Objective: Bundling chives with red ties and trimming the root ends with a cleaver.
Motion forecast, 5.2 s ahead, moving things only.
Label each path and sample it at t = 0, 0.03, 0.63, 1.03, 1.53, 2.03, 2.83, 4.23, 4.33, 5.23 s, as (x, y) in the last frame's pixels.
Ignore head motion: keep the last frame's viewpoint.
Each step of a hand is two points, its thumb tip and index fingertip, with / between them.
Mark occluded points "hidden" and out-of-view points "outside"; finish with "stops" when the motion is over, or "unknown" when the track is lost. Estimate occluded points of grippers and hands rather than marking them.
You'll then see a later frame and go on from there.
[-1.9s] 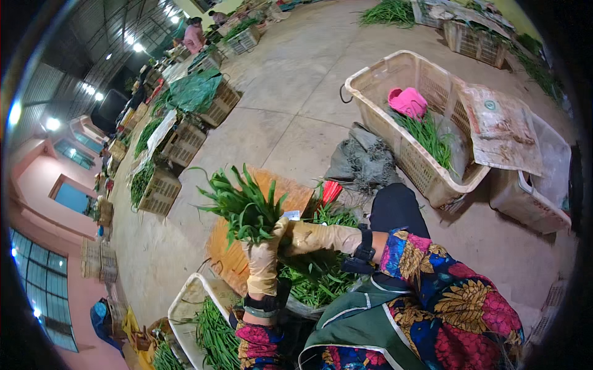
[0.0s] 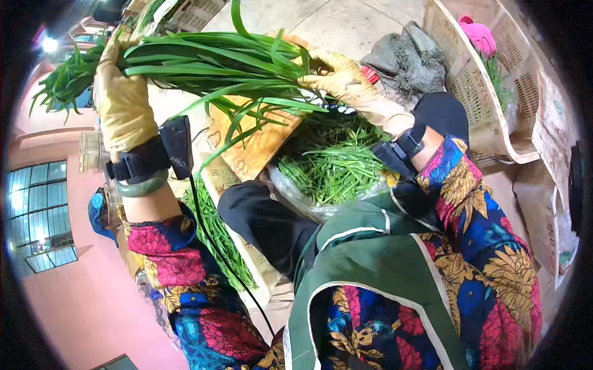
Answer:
bunch of green chives: (190, 63) (189, 65) (163, 83) (176, 86) (202, 73) (202, 76) (208, 87) (176, 67) (175, 64) (176, 85)
left hand: (135, 51)/(127, 41) (139, 49)/(127, 38) (113, 87)/(103, 77) (128, 78)/(119, 72) (156, 61)/(137, 52) (159, 63)/(142, 53) (169, 75)/(156, 58) (106, 72)/(97, 65) (105, 67)/(94, 59) (106, 89)/(94, 81)
right hand: (300, 85)/(297, 68) (301, 86)/(298, 71) (350, 130)/(349, 120) (284, 101)/(289, 92) (302, 89)/(304, 80) (294, 101)/(300, 90) (305, 110)/(275, 95) (303, 86)/(294, 70) (297, 88)/(288, 79) (313, 107)/(310, 109)

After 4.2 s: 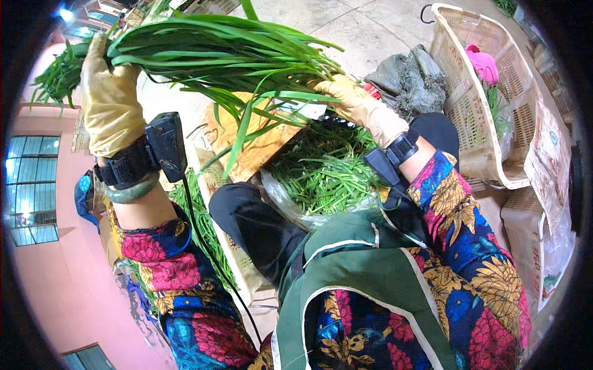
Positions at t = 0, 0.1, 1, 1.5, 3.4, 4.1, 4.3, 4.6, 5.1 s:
bunch of green chives: (195, 51) (195, 48) (189, 70) (177, 64) (203, 53) (176, 47) (188, 42) (189, 42) (219, 50)
left hand: (123, 41)/(115, 32) (125, 34)/(115, 25) (119, 60)/(108, 50) (103, 71)/(94, 60) (117, 44)/(117, 37) (75, 75)/(77, 68) (84, 67)/(84, 58) (93, 53)/(92, 44) (87, 41)/(108, 28)
right hand: (314, 93)/(307, 75) (308, 93)/(300, 83) (318, 115)/(315, 116) (291, 147)/(281, 128) (291, 119)/(283, 118) (306, 93)/(293, 90) (294, 137)/(285, 114) (317, 76)/(306, 66) (344, 118)/(348, 117)

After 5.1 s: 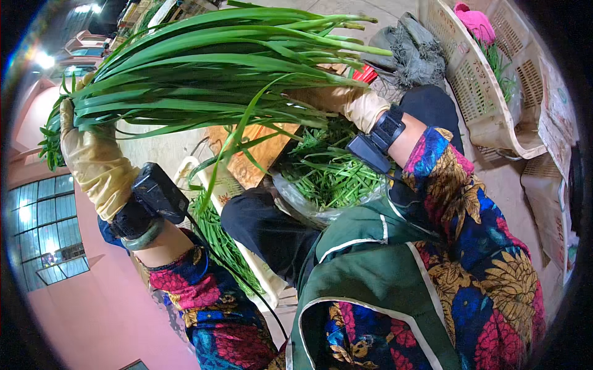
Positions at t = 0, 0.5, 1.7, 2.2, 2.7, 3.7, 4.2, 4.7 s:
bunch of green chives: (190, 76) (161, 108) (154, 126) (172, 117) (161, 118) (151, 133) (175, 139) (167, 150)
left hand: (66, 107)/(81, 86) (55, 139)/(70, 121) (60, 169)/(71, 148) (74, 153)/(88, 132) (63, 170)/(75, 155) (60, 193)/(66, 182) (66, 175)/(75, 165) (64, 205)/(69, 192)
right hand: (339, 109)/(343, 107) (320, 146)/(315, 136) (279, 108)/(264, 109) (301, 108)/(286, 100) (291, 104)/(284, 102) (328, 119)/(325, 111) (290, 117)/(299, 117) (287, 118)/(283, 122)

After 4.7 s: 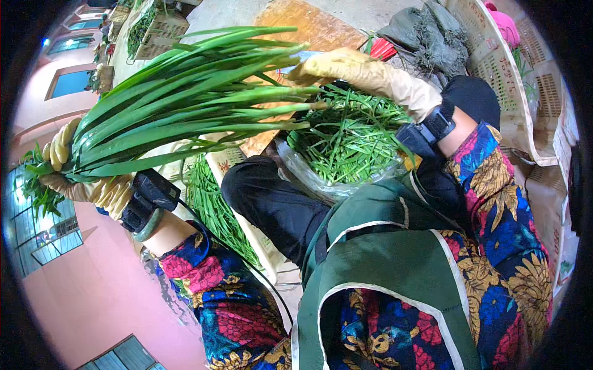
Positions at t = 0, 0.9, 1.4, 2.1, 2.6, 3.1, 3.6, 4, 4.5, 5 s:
bunch of green chives: (167, 106) (173, 99) (206, 76) (166, 54) (182, 42) (193, 41) (185, 46) (144, 62) (166, 51) (184, 40)
left hand: (44, 178)/(50, 162) (54, 174)/(59, 155) (104, 72)/(91, 64) (83, 71)/(73, 66) (89, 63)/(77, 59) (91, 52)/(92, 47) (93, 67)/(81, 60) (53, 106)/(59, 94) (67, 86)/(68, 76) (96, 55)/(88, 48)
right hand: (315, 77)/(307, 82) (308, 75)/(294, 73) (336, 87)/(309, 84) (333, 67)/(326, 68) (321, 57)/(300, 46) (316, 64)/(301, 55) (327, 51)/(321, 44) (355, 106)/(344, 95) (322, 54)/(316, 51) (302, 70)/(303, 59)

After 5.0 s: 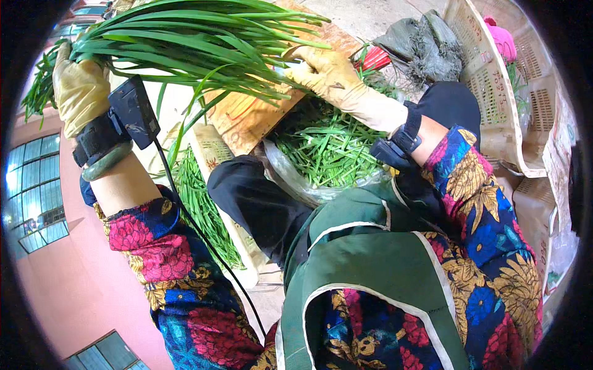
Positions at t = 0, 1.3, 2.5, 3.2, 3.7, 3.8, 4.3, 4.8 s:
bunch of green chives: (176, 39) (170, 49) (172, 57) (151, 49) (171, 33) (169, 41) (180, 23) (147, 71)
left hand: (92, 48)/(86, 40) (89, 63)/(78, 50) (72, 67)/(77, 55) (68, 60)/(73, 49) (73, 43)/(79, 35) (75, 40)/(81, 33) (68, 35)/(75, 29) unknown
right hand: (288, 73)/(290, 62) (294, 76)/(297, 78) (304, 56)/(296, 49) (304, 104)/(301, 104) (293, 84)/(283, 82) (296, 79)/(278, 76) (278, 82)/(262, 75) (327, 108)/(320, 101)

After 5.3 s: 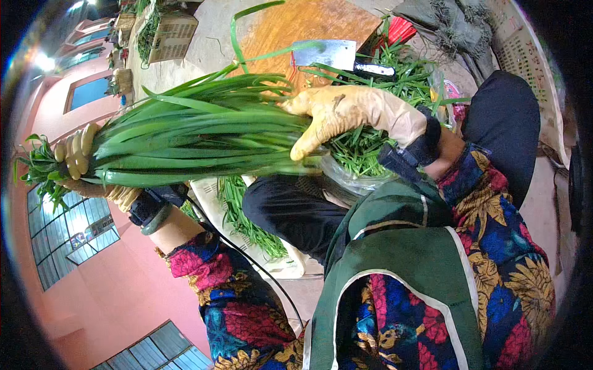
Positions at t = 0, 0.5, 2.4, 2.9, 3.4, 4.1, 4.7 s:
bunch of green chives: (181, 134) (180, 140) (325, 113) (353, 63) (313, 85) (276, 98) (278, 90)
left hand: (57, 188)/(59, 169) (64, 201)/(66, 192) unknown
right hand: (296, 153)/(284, 113) (342, 115)/(342, 110) (283, 61)/(273, 63) (330, 3)/(310, 8) (259, 41)/(254, 50) (243, 66)/(253, 61) (304, 109)/(312, 98)

